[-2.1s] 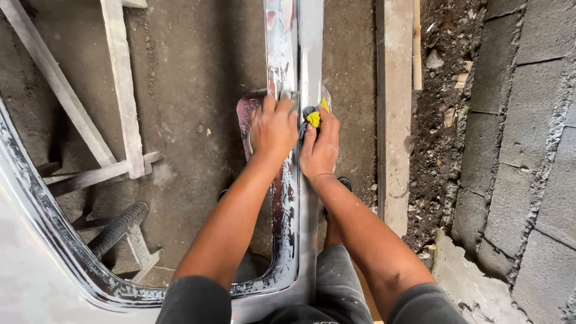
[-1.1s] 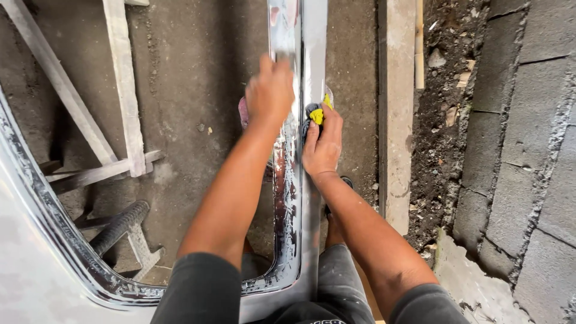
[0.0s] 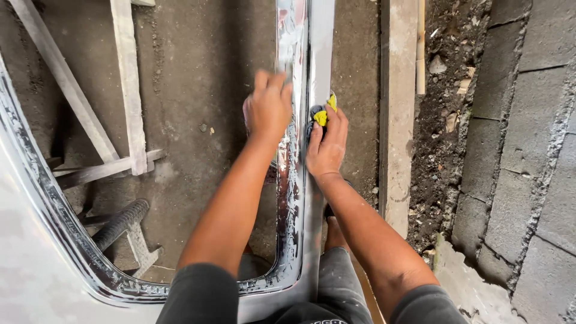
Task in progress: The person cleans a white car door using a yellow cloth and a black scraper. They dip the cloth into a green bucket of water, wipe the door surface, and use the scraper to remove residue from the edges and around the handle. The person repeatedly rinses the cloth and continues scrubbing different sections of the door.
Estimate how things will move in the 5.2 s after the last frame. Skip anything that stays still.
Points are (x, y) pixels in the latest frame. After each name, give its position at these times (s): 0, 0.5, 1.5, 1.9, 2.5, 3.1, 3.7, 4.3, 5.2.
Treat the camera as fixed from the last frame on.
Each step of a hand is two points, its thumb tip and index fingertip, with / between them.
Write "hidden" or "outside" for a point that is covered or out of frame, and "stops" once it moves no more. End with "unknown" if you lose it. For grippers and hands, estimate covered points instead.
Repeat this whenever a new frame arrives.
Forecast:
yellow cloth: (323, 114) (317, 104) (317, 102) (314, 96) (310, 156) (311, 173) (313, 145) stops
dark gray scraper block: (282, 76) (277, 100) (283, 93) (275, 115) (282, 205) (269, 214) (286, 156) (293, 75) (297, 39)
left hand: (290, 87)/(284, 76) (289, 116)/(286, 104) (290, 102)/(285, 92) (283, 126)/(280, 114) (288, 218)/(283, 206) (273, 213)/(265, 204) (293, 165)/(288, 153) (300, 88)/(296, 75) (302, 59)/(299, 49)
right hand: (318, 124)/(329, 106) (302, 132)/(308, 106) (306, 132)/(308, 106) (301, 122)/(305, 92) (290, 186)/(293, 156) (294, 202)/(297, 176) (308, 165)/(310, 139) stops

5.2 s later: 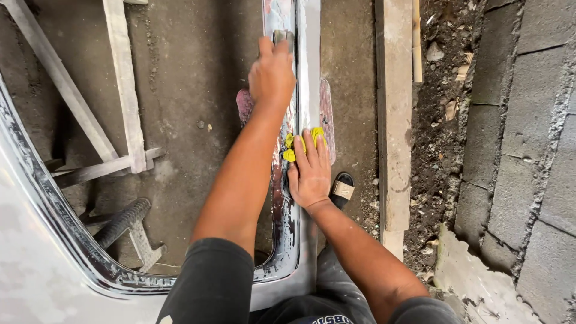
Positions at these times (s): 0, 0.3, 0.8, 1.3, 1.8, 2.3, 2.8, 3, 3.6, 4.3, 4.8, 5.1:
yellow cloth: (303, 143) (304, 145) (303, 146) (300, 146) (299, 142) (300, 143) (299, 145) (304, 146) (305, 175) (315, 176) (308, 175) (300, 171)
dark gray scraper block: (283, 40) (287, 83) (286, 70) (285, 62) (285, 48) (279, 48) (281, 95) (282, 130) (282, 159) (314, 142) (306, 135) (306, 135)
left hand: (289, 60)/(285, 50) (293, 93)/(291, 80) (295, 86)/(290, 68) (292, 74)/(288, 65) (290, 62)/(285, 56) (284, 62)/(281, 56) (286, 110)/(285, 98) (287, 143)/(284, 130) (288, 169)/(285, 156) (315, 163)/(317, 139) (282, 168)/(269, 147) (299, 189)/(288, 167)
right hand: (295, 166)/(298, 137) (294, 167)/(298, 138) (293, 167)/(298, 139) (293, 166)/(296, 139) (293, 165)/(296, 138) (293, 166)/(297, 138) (297, 165)/(298, 138) (301, 163)/(302, 139) (297, 199)/(299, 175) (281, 215)/(280, 193) (288, 201)/(281, 183) (299, 180)/(297, 161)

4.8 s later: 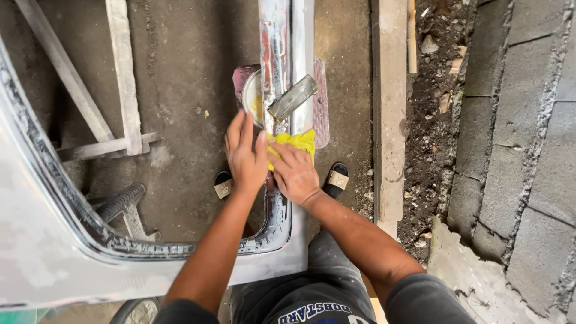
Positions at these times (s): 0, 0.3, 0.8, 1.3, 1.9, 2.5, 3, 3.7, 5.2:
yellow cloth: (293, 145) (285, 140) (276, 123) (276, 99) (273, 97) (280, 99) (279, 102) (282, 98) (282, 105)
dark gray scraper block: (292, 98) (292, 98) (287, 90) (299, 91) (289, 58) (284, 38) (287, 62) (290, 6) (301, 161)
left hand: (265, 135)/(252, 113) (283, 157)/(272, 135) (287, 143)/(279, 117) (292, 126)/(281, 94) (286, 125)/(277, 95) stops
right hand: (275, 172)/(266, 153) (285, 151)/(283, 132) (279, 102)/(286, 90) (298, 109)/(303, 94) (291, 78)/(290, 60) (298, 63)/(286, 37) (303, 88)/(290, 62) (305, 45)/(295, 18) (301, 179)/(301, 161)

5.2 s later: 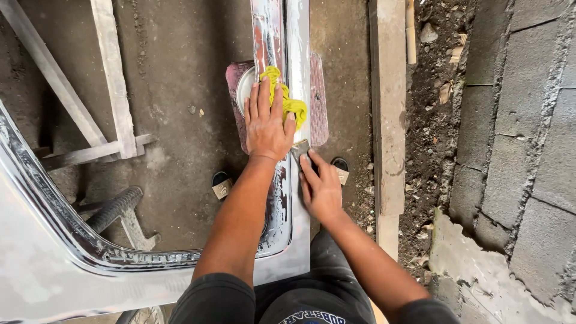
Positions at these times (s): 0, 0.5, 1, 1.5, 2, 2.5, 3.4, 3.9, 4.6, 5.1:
yellow cloth: (282, 95) (276, 90) (275, 88) (275, 86) (274, 83) (276, 82) (271, 81) (276, 82) stops
dark gray scraper block: (302, 153) (307, 137) (309, 66) (303, 117) (300, 99) (306, 131) (293, 20) (297, 43) (317, 63) (312, 113)
left hand: (288, 114)/(277, 83) (282, 112)/(277, 96) (293, 115)/(281, 102) (284, 117)/(277, 88) (284, 115)/(281, 87) (289, 118)/(282, 88) (289, 118)/(279, 83) (290, 118)/(282, 85) stops
right hand: (302, 172)/(302, 153) (308, 154)/(309, 135) (308, 88)/(311, 63) (315, 135)/(315, 118) (301, 121)/(304, 105) (304, 147)/(307, 131) (295, 55)/(298, 34) (300, 68)/(299, 44) (316, 73)/(320, 58) (312, 132)/(318, 115)

